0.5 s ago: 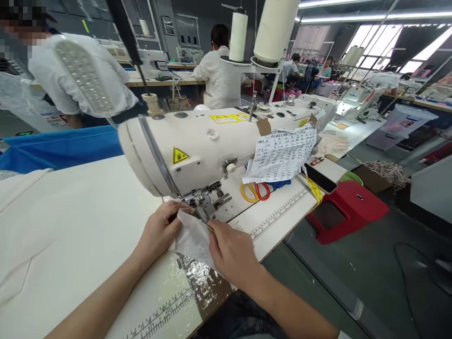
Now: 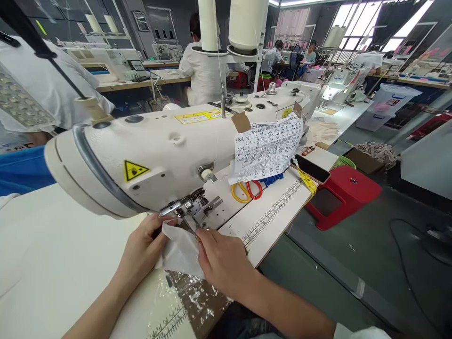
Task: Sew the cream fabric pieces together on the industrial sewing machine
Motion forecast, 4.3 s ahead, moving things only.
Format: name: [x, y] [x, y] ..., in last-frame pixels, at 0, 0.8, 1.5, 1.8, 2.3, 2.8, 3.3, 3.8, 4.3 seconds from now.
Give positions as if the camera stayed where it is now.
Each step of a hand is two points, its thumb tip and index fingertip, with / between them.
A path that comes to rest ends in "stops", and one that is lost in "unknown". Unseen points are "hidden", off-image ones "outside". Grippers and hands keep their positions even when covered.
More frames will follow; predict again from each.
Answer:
cream fabric piece with elastic edge: [181, 250] [182, 252] [180, 253] [181, 253] [202, 284] [205, 287] [209, 281] [205, 276] [196, 268]
wooden-handled awl: hidden hidden hidden hidden [221, 293] [221, 287] [214, 268] [206, 265] [195, 251]
left hand: [172, 223]/[176, 223] [170, 229]/[177, 225] [171, 224]/[171, 222] [172, 226]/[176, 224] [182, 240]/[187, 229] [185, 248]/[187, 228] [188, 256]/[191, 230] [189, 262]/[195, 237] [178, 247]/[184, 226]
right hand: [200, 246]/[195, 233] [200, 246]/[195, 234] [201, 251]/[195, 234] [202, 246]/[195, 231] [239, 309]/[223, 305] [239, 293]/[221, 285] [230, 277]/[219, 272] [222, 275]/[211, 268] [212, 263]/[202, 256]

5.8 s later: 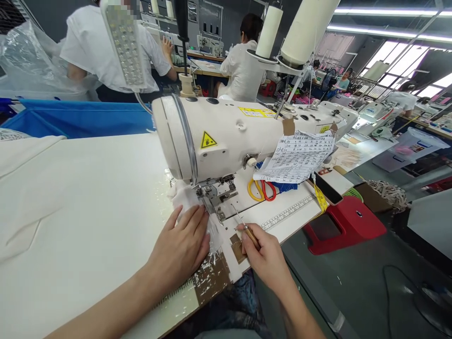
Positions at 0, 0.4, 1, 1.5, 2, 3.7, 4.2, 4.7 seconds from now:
cream fabric piece with elastic edge: [198, 215] [189, 203] [184, 199] [179, 188] [177, 186] hidden hidden outside
wooden-handled awl: [249, 233] [250, 234] [251, 234] [235, 229] [208, 244] hidden hidden [80, 203]
left hand: [206, 232]/[208, 213] [204, 234]/[209, 214] [205, 235]/[210, 215] [201, 224]/[205, 205] [194, 219]/[202, 206] unknown
right hand: [244, 233]/[236, 233] [245, 234]/[236, 231] [245, 234]/[236, 230] [235, 235]/[227, 219] [204, 237]/[197, 225] unknown

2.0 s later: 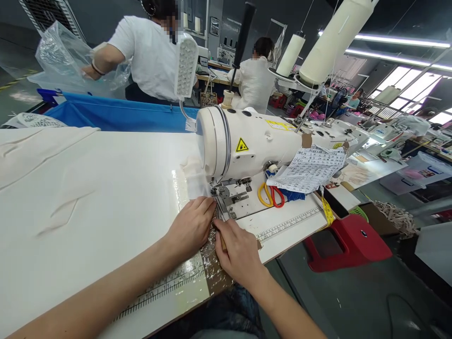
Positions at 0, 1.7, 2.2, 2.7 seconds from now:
cream fabric piece with elastic edge: [196, 184] hidden outside outside
wooden-handled awl: [222, 240] hidden hidden [132, 186]

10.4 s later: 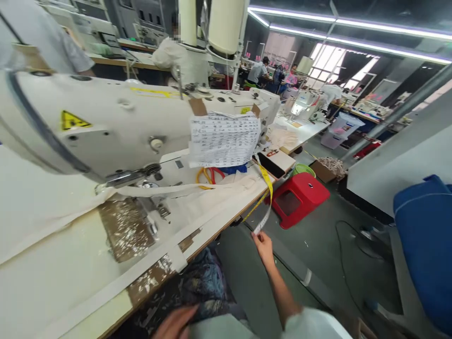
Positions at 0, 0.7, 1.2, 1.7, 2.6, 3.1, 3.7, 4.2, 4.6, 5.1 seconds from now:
wooden-handled awl: hidden hidden outside [59, 315] [103, 278] [115, 283] [113, 285] [133, 259] [153, 244] [151, 245]
yellow and white tape measure: [269, 198] [263, 236] [179, 295] outside outside outside [40, 331] [90, 292] [107, 279] [107, 276]
right hand: [246, 225]/[247, 224] [265, 227]/[279, 237] outside [60, 318]/[72, 329] [91, 287]/[121, 284] [116, 283]/[94, 294] [123, 281]/[92, 295] [127, 269]/[132, 268] [145, 254]/[150, 254] [144, 253]/[152, 252]

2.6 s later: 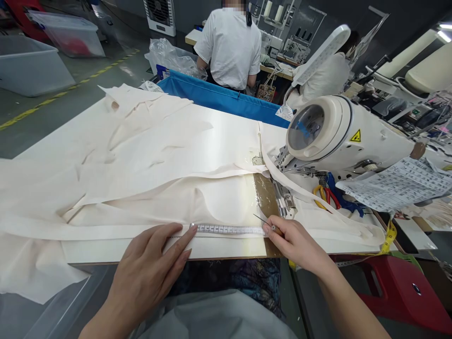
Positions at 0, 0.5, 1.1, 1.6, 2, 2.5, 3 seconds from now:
wooden-handled awl: [270, 225] [264, 231] [259, 231] [274, 224] [285, 224] [282, 223] [310, 225]
yellow and white tape measure: [244, 230] [246, 232] [252, 233] [266, 231] [273, 231] [273, 229] [297, 230]
left hand: [183, 248]/[196, 225] [184, 250]/[197, 227] [231, 261]/[247, 238] [251, 255]/[263, 233] [252, 255]/[265, 232] [284, 266]/[293, 237] [283, 254]/[299, 230]
right hand: [264, 225]/[278, 238] [264, 232]/[252, 228] [265, 233]/[249, 227] [269, 227]/[274, 230] [278, 226]/[283, 229] [275, 224]/[282, 229] [301, 227]/[306, 232]

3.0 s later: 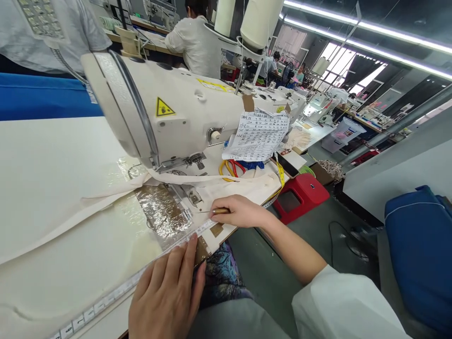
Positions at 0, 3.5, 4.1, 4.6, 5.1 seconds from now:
wooden-handled awl: [218, 211] hidden hidden hidden [136, 290]
left hand: [198, 264]/[196, 233] [25, 290]/[53, 252] unknown

